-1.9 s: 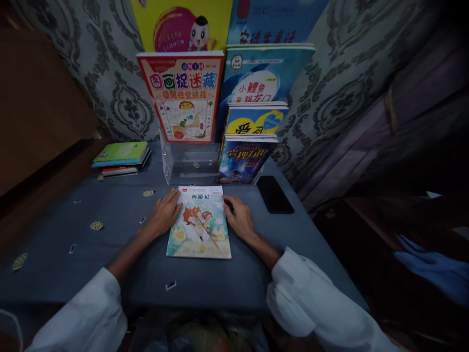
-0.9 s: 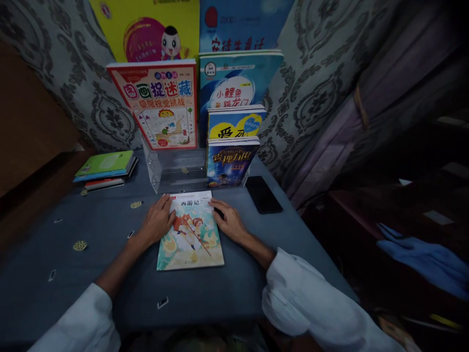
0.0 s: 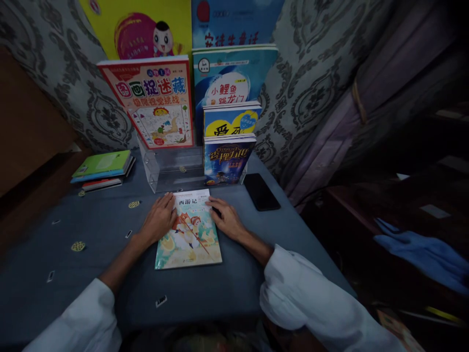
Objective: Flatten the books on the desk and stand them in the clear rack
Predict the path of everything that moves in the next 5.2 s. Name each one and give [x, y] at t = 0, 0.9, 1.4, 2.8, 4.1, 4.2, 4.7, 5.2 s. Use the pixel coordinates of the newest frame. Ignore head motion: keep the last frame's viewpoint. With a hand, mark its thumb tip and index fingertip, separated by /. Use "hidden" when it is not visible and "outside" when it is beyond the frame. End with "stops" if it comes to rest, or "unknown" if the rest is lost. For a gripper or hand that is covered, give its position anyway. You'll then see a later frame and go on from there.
left hand: [174, 209]/[178, 197] [202, 204]/[209, 194] [202, 202]/[209, 193] [208, 222]/[216, 212] [168, 210]/[173, 198] [166, 218]/[172, 204] [159, 284]/[173, 257] [216, 296]/[214, 259]
right hand: [210, 211]/[202, 204] [210, 211]/[201, 206] [209, 217]/[200, 208] [221, 266]/[207, 256] [222, 267]/[210, 251] [222, 267]/[210, 251] [221, 266]/[209, 251] [220, 265]/[209, 243]

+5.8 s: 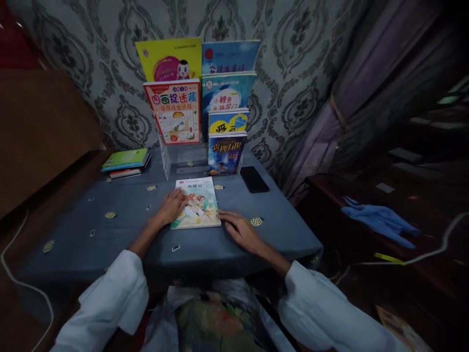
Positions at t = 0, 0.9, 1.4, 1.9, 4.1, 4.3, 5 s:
white illustrated Journey to the West book: [196, 202] [196, 202] [197, 203] [196, 199] [188, 196] [188, 189] [191, 186]
left hand: [187, 202]/[186, 193] [185, 198]/[182, 189] [184, 197]/[182, 189] [178, 188]/[180, 189] unknown
right hand: [226, 224]/[215, 218] [211, 194]/[209, 184] [211, 196]/[209, 186] [213, 204]/[211, 189] [209, 196]/[205, 184] [209, 192]/[206, 182] [216, 192]/[214, 188]

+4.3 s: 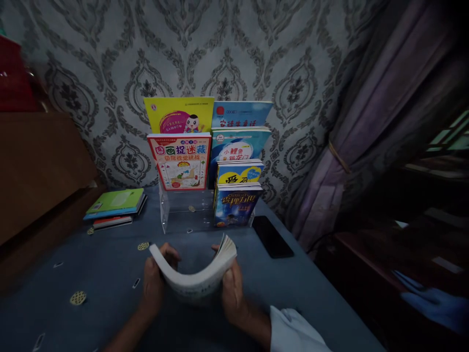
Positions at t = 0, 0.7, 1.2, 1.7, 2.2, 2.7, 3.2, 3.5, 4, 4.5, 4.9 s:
white illustrated Journey to the West book: [193, 286] [203, 271] [190, 241] [176, 151] [183, 155] [183, 154] [182, 155] [182, 154] [182, 153] [181, 151] [184, 159]
left hand: [167, 250]/[173, 266] [166, 287]/[166, 260] [159, 250]/[161, 235] unknown
right hand: [220, 271]/[213, 247] [231, 278]/[225, 262] [215, 240]/[214, 246] [208, 151]/[205, 154] [208, 153]/[206, 157] [203, 148]/[205, 155] [206, 136]/[202, 114] [207, 135]/[204, 114] [206, 130]/[201, 114] [206, 127]/[200, 114] [209, 137]/[200, 127]

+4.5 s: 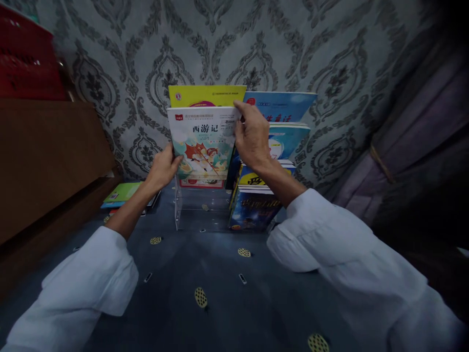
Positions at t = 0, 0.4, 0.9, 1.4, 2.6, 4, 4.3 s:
white illustrated Journey to the West book: [203, 146] [205, 154] [203, 159] stops
left hand: [180, 157]/[178, 153] [179, 161]/[177, 157] [181, 148]/[182, 122] [181, 148]/[185, 125] [181, 145]/[177, 144] [177, 128]/[177, 145] [177, 132]/[178, 145]
right hand: [233, 120]/[227, 104] [236, 131]/[225, 120] [229, 143]/[215, 130] [233, 160]/[228, 135] [216, 166]/[228, 148] [224, 143]/[229, 118] [224, 140]/[231, 122]

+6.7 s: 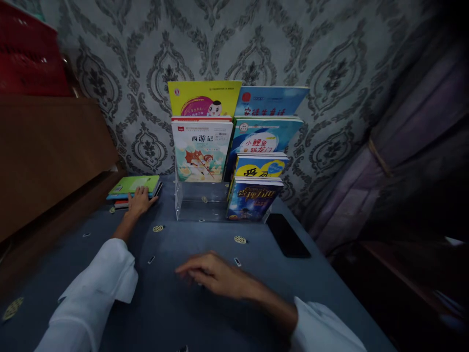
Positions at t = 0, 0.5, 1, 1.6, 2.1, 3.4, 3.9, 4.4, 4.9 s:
small green paperback with boy on cover: [135, 185] [138, 189] [136, 197] [138, 224] [140, 229] [195, 250] [203, 250] stops
left hand: [156, 196]/[150, 188] [151, 201]/[149, 193] [145, 212]/[147, 201] [136, 221]/[135, 215] [135, 221]/[131, 214] [179, 236]/[174, 231] [198, 240]/[202, 233] [194, 241]/[194, 229] [195, 242]/[194, 229]
right hand: [187, 275]/[171, 275] [191, 262]/[185, 265] [190, 263]/[185, 266] [190, 264]/[185, 265] [194, 258]/[188, 259] [197, 264]/[194, 262] [203, 252]/[201, 236] [217, 250]/[216, 233] [221, 245]/[216, 231]

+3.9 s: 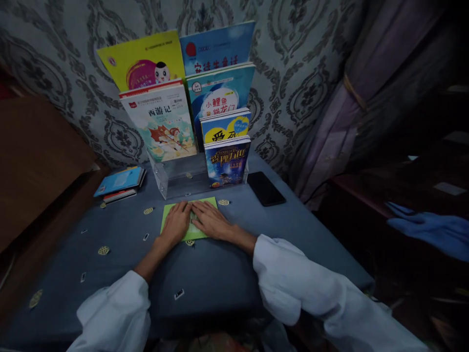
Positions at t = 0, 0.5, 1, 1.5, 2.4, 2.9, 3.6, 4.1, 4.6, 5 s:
small green paperback with boy on cover: [191, 219] [192, 220] [192, 220] [192, 220] [192, 220] [192, 220] [191, 216] [185, 206] [186, 219] [191, 227]
left hand: [186, 212]/[190, 206] [183, 214]/[183, 205] [184, 215]/[183, 205] [209, 215]/[209, 202] [209, 244]/[210, 215] [179, 226]/[177, 210] [189, 234]/[188, 230] [167, 210]/[163, 224] [164, 213]/[168, 211] [172, 222]/[174, 215]
right hand: [192, 221]/[188, 209] [205, 216]/[203, 203] [207, 211]/[202, 201] [214, 191]/[208, 190] [210, 204]/[205, 201] [209, 211]/[204, 205] [206, 206]/[202, 207] [211, 194]/[204, 193] [203, 205]/[203, 211] [207, 213]/[204, 211]

